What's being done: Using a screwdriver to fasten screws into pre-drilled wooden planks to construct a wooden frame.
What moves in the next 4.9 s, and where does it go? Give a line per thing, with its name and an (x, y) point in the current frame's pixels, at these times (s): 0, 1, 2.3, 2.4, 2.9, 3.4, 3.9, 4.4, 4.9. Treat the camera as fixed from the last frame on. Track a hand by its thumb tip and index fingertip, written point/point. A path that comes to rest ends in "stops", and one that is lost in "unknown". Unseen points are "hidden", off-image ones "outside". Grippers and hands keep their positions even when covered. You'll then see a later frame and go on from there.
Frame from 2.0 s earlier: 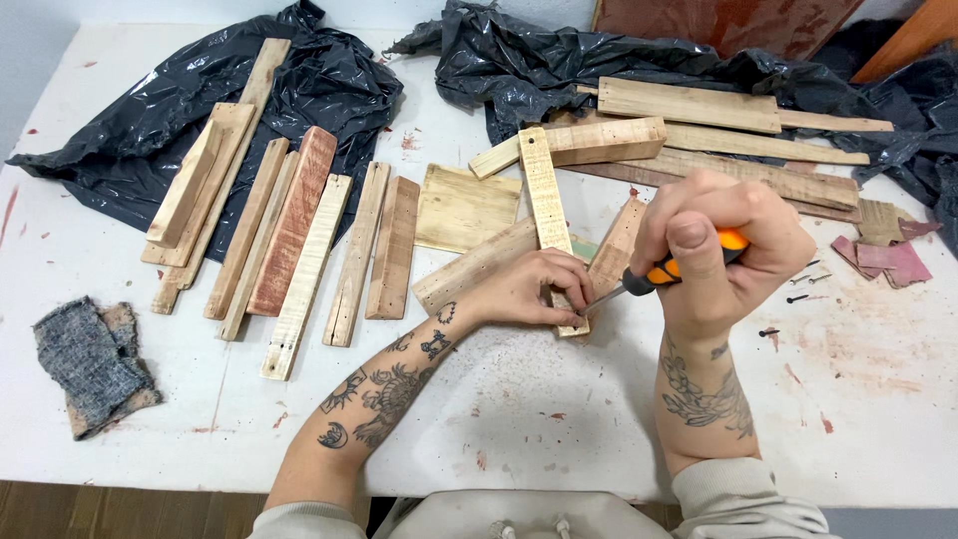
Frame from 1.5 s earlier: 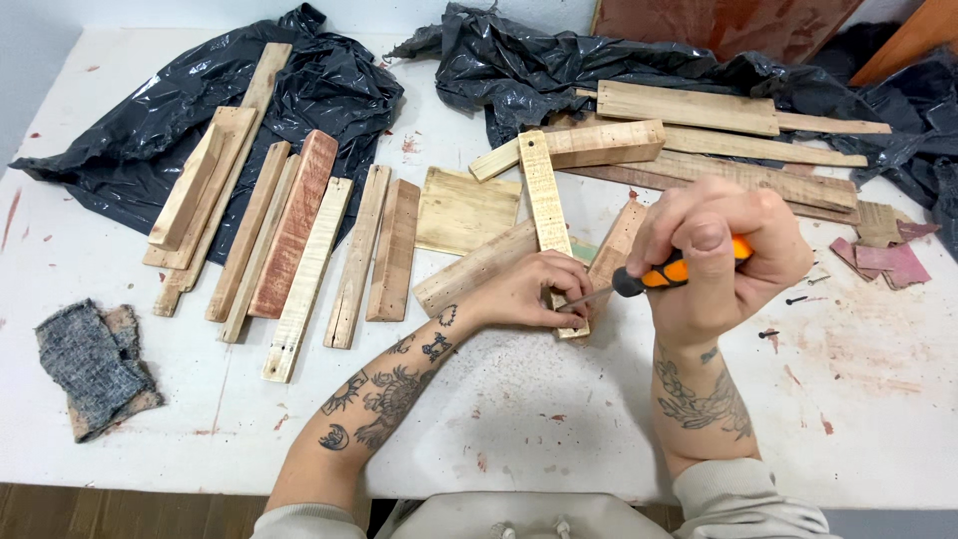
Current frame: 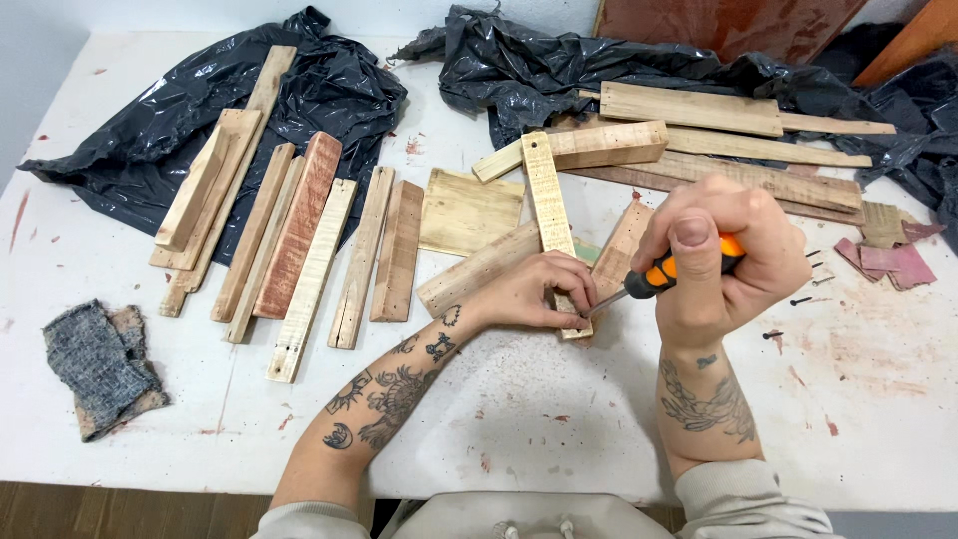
orange and black screwdriver: (659, 275) (648, 299) (643, 281) (643, 281) (654, 297) (638, 286) (654, 284) (687, 275) (625, 286)
left hand: (590, 327)/(584, 320) (590, 326)/(583, 319) (594, 342)/(602, 327) (592, 343)/(602, 325) (569, 363)/(627, 294) (573, 353)/(617, 295) (579, 348)/(622, 296) (579, 352)/(623, 298) (579, 353)/(614, 301)
right hand: (697, 208)/(671, 237) (788, 304)/(739, 310) (790, 252)/(734, 282) (790, 253)/(734, 282) (822, 306)/(756, 307) (736, 260)/(722, 281) (751, 241)/(728, 272) (787, 196)/(763, 227) (709, 277)/(696, 296)

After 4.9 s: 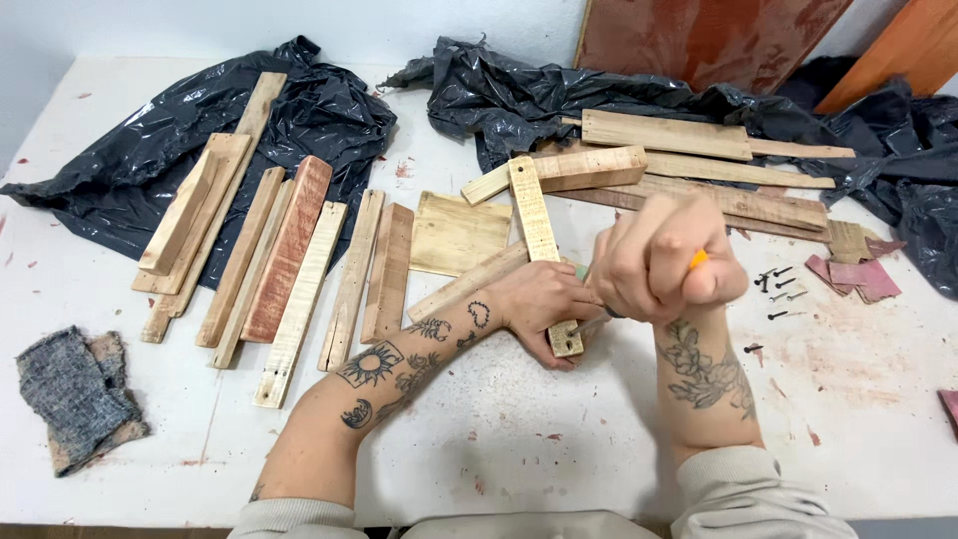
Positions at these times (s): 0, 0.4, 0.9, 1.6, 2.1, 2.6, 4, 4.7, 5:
orange and black screwdriver: (615, 308) (630, 310) (630, 311) (630, 314) (619, 316) (638, 306) (633, 292) (631, 301) (641, 299)
left hand: (569, 373)/(601, 321) (571, 374)/(607, 321) (572, 375)/(603, 323) (569, 374)/(612, 318) (569, 346)/(572, 335) (570, 347)/(571, 334) (591, 345)/(594, 320) stops
right hand: (695, 299)/(683, 317) (713, 247)/(696, 300) (705, 292)/(691, 330) (786, 316)/(750, 327) (762, 312)/(730, 327) (742, 285)/(728, 301) (752, 256)/(722, 287) (724, 238)/(708, 286) (734, 211)/(703, 270)

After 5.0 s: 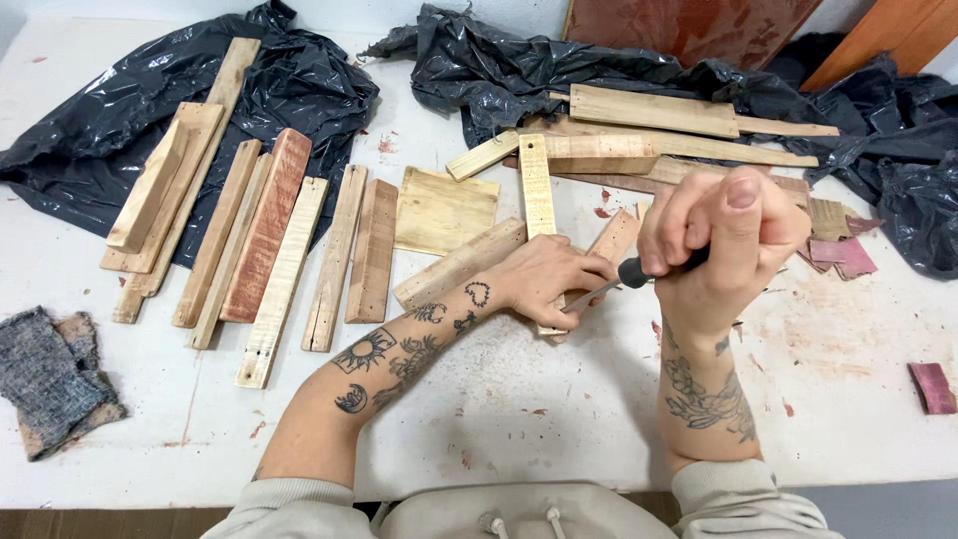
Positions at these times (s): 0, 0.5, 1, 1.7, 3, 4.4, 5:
orange and black screwdriver: (636, 271) (620, 270) (610, 255) (607, 255) (622, 263) (616, 281) (668, 270)
left hand: (577, 322)/(584, 298) (575, 321)/(586, 301) (577, 314)/(584, 300) (578, 316)/(588, 298) (540, 366)/(613, 297) (574, 331)/(548, 218) (560, 342)/(588, 277)
right hand: (736, 179)/(699, 242) (755, 244)/(720, 262) (688, 145)/(678, 217) (732, 178)/(700, 228) (763, 187)/(717, 240) (725, 243)/(685, 279) (796, 226)/(751, 257)

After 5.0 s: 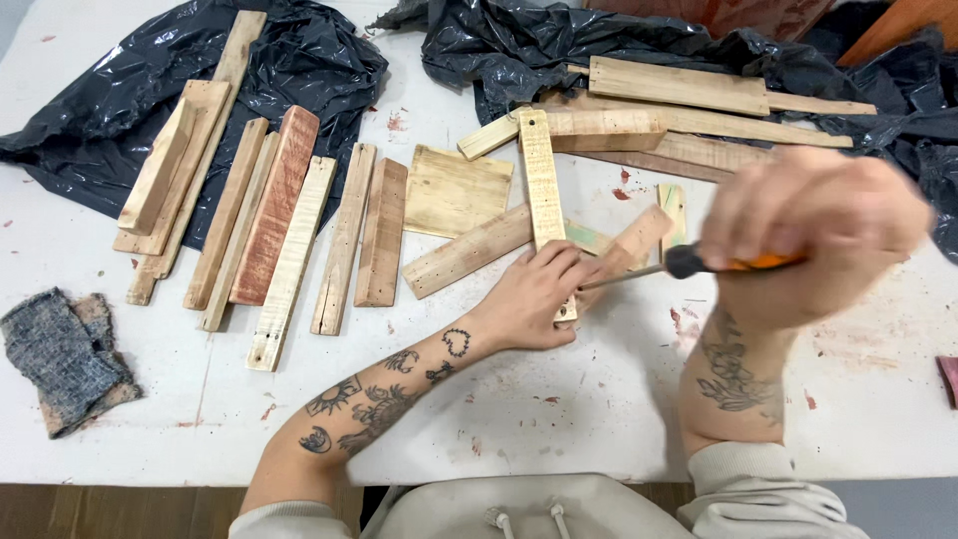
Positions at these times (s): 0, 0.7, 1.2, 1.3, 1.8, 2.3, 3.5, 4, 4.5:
orange and black screwdriver: (689, 262) (697, 173) (705, 239) (699, 253) (691, 243) (664, 266) (657, 256) stops
left hand: (571, 330)/(601, 263) (556, 338)/(585, 301) (589, 321)/(607, 247) (588, 317)/(600, 245) (579, 321)/(585, 273) (577, 320)/(575, 242) (593, 309)/(584, 281) stops
right hand: (836, 216)/(781, 249) (738, 98)/(705, 154) (852, 176)/(810, 231) (857, 183)/(816, 235) (832, 157)/(804, 203) (814, 256)/(768, 279) (822, 245)/(768, 266) (827, 217)/(762, 248) (834, 212)/(759, 249)

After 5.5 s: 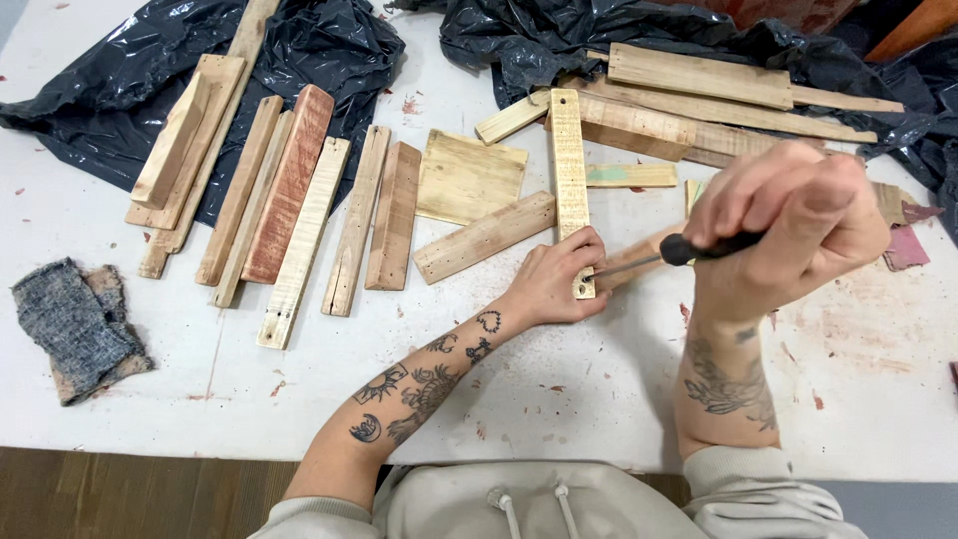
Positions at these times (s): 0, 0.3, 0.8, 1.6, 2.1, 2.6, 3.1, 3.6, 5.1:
orange and black screwdriver: (681, 249) (678, 244) (661, 270) (649, 280) (668, 263) (672, 254) (658, 247) (670, 244) (671, 237)
partly assembled wooden frame: (572, 190) (592, 181) (571, 189) (568, 189) (567, 188) (571, 184) (565, 182) (564, 181) (545, 188)
left hand: (608, 295)/(598, 275) (608, 304)/(606, 282) (607, 296)/(593, 277) (603, 287)/(593, 275) (592, 304)/(602, 247) (567, 319)/(641, 256) (588, 310)/(605, 261) (589, 303)/(605, 253) (580, 294)/(583, 279)
right hand: (838, 178)/(759, 218) (783, 158)/(723, 200) (832, 286)/(767, 286) (771, 295)/(716, 306) (819, 260)/(760, 281) (817, 234)/(761, 260) (788, 230)/(743, 255) (864, 230)/(790, 249) (793, 166)/(755, 203)

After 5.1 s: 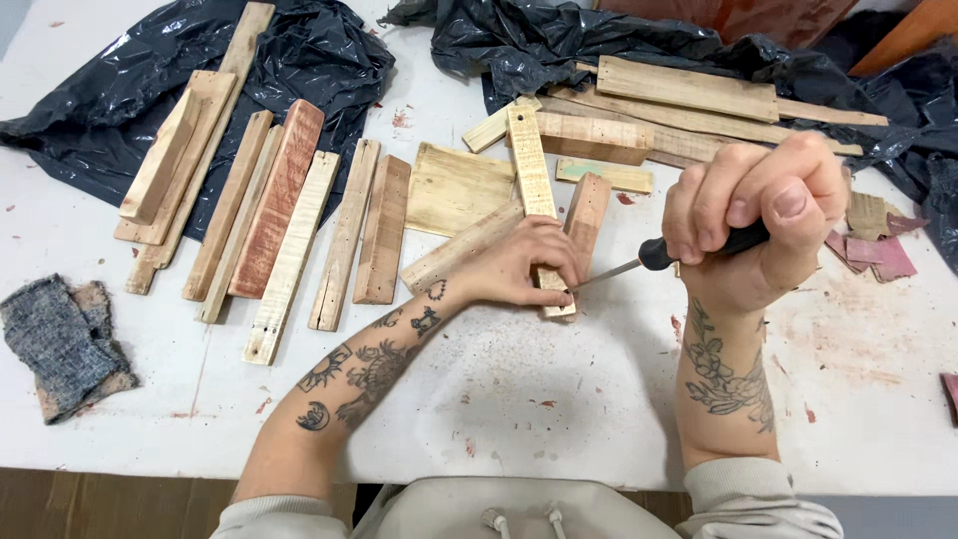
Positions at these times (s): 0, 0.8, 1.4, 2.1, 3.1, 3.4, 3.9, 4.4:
orange and black screwdriver: (659, 253) (649, 266) (650, 258) (635, 271) (645, 272) (642, 277) (635, 281) (633, 293)
left hand: (573, 306)/(576, 290) (569, 305)/(566, 294) (570, 308)/(570, 293) (564, 334)/(573, 288) (565, 320)/(592, 280) stops
right hand: (778, 183)/(743, 219) (771, 230)/(741, 255) (750, 194)/(716, 224) (775, 250)/(746, 270) (792, 219)/(751, 267) (788, 222)/(744, 271) (771, 238)/(722, 282) (791, 357)/(777, 288)

